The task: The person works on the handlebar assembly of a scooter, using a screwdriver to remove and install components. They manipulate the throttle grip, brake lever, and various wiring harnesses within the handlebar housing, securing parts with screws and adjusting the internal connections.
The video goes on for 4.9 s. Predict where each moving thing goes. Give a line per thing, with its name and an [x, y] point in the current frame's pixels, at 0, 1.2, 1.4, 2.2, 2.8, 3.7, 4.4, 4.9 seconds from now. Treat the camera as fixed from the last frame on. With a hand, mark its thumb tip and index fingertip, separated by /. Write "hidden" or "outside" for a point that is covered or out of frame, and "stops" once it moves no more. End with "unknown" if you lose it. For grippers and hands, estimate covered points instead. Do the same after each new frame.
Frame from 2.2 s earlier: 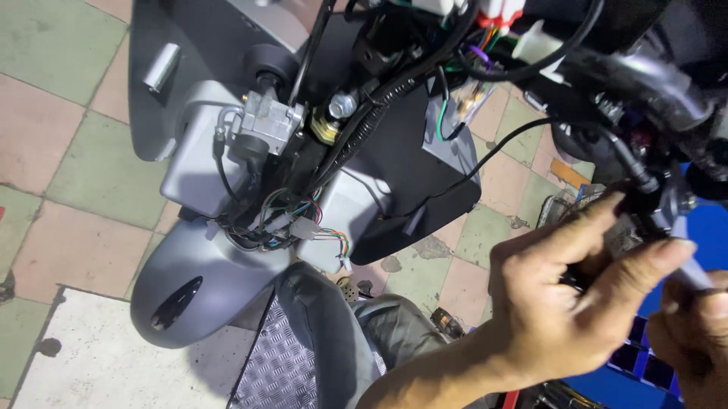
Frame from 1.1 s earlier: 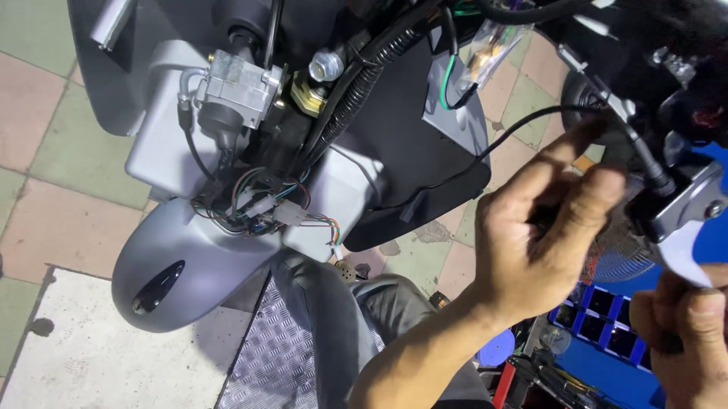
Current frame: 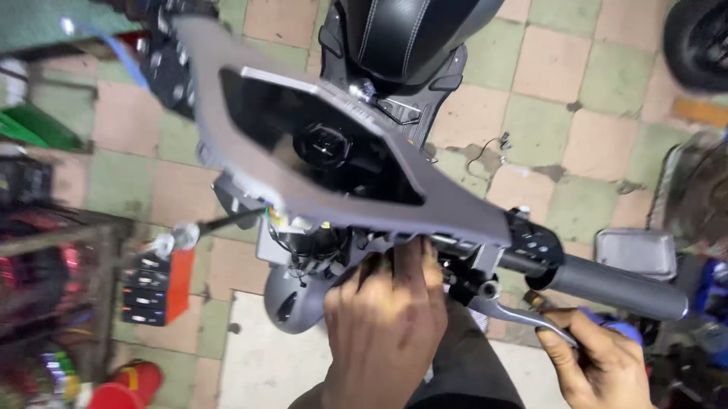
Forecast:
silver brake lever assembly: [500, 310] [493, 327] [489, 335] [568, 331] [562, 335] [586, 339] [573, 340] [534, 348]
scooter handlebar with gray display housing: [341, 165] [341, 165] [341, 165] [337, 167] [361, 160] [430, 191] [392, 174] [336, 165]
left hand: [428, 261]/[412, 244] [435, 300]/[419, 289] [463, 295]/[453, 305] [428, 286]/[459, 300] [431, 288]/[457, 276] [458, 290]/[476, 316] [434, 292]/[455, 283] [426, 282]/[456, 275]
right hand: [544, 334]/[542, 323] [481, 349]/[472, 346] [481, 354]/[473, 353] [557, 374]/[535, 345] [586, 269]/[591, 271] [600, 285]/[571, 264] [624, 270]/[559, 276] [569, 392]/[523, 349]

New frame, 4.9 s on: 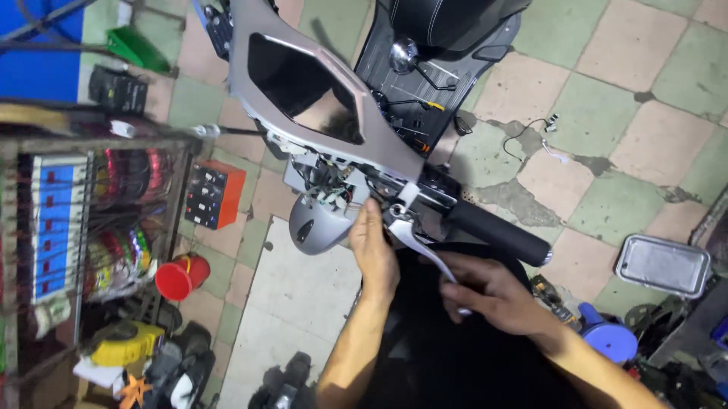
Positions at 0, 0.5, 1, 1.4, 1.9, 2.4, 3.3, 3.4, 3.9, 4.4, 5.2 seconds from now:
scooter handlebar with gray display housing: [318, 102] [329, 92] stops
small black clamp bracket: hidden [353, 219] [351, 224] [349, 231] [361, 223] [367, 187] hidden hidden hidden hidden hidden
left hand: [369, 195]/[393, 196] [351, 189]/[368, 207] [342, 218]/[360, 204] [339, 230]/[352, 233] [349, 240]/[346, 226] [353, 193]/[361, 183] [368, 187]/[385, 163] [369, 186]/[383, 162] [362, 203]/[365, 186] [364, 238]/[356, 237] [390, 182]/[392, 170]
right hand: [451, 288]/[429, 256] [477, 247]/[440, 240] [346, 241]/[344, 233] [355, 244]/[356, 244] [368, 241]/[369, 241] [403, 203]/[413, 167] [392, 256]/[382, 251] [396, 251]/[385, 249] [403, 247]/[388, 247] [382, 242]/[365, 251] [416, 229]/[408, 225]

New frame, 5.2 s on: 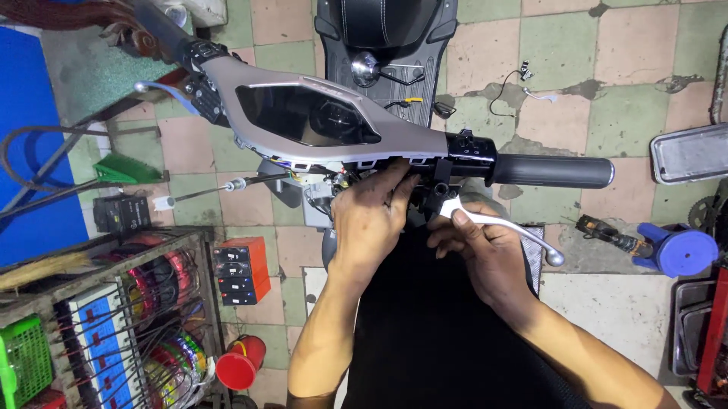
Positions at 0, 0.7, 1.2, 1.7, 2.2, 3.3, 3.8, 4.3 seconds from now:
left hand: [415, 177]/[412, 165] [406, 188]/[401, 174] [384, 251]/[392, 241] [422, 254]/[408, 242] [393, 195]/[392, 186] [419, 173]/[410, 177] [418, 174]/[419, 173] [414, 182]/[421, 181]
right hand: [458, 213]/[447, 213] [459, 216]/[453, 211] [446, 233]/[424, 229] [425, 229]/[423, 235] [436, 203]/[447, 229] [430, 207]/[445, 235] [433, 204]/[448, 233] [436, 204]/[454, 233]

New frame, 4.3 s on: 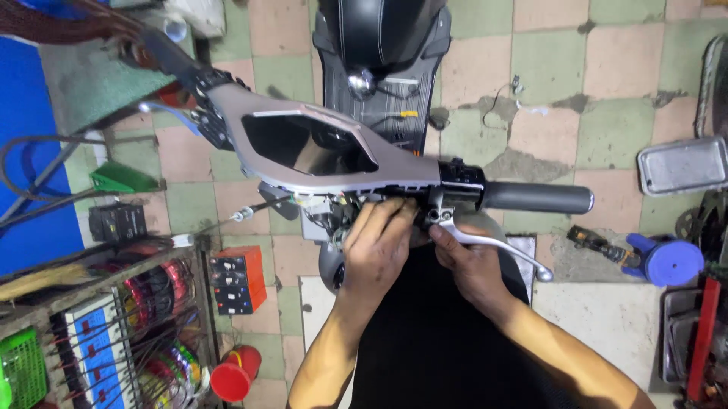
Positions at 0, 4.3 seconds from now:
left hand: [411, 210]/[417, 209] [419, 228]/[431, 232]
right hand: [432, 225]/[448, 254] [427, 220]/[413, 211]

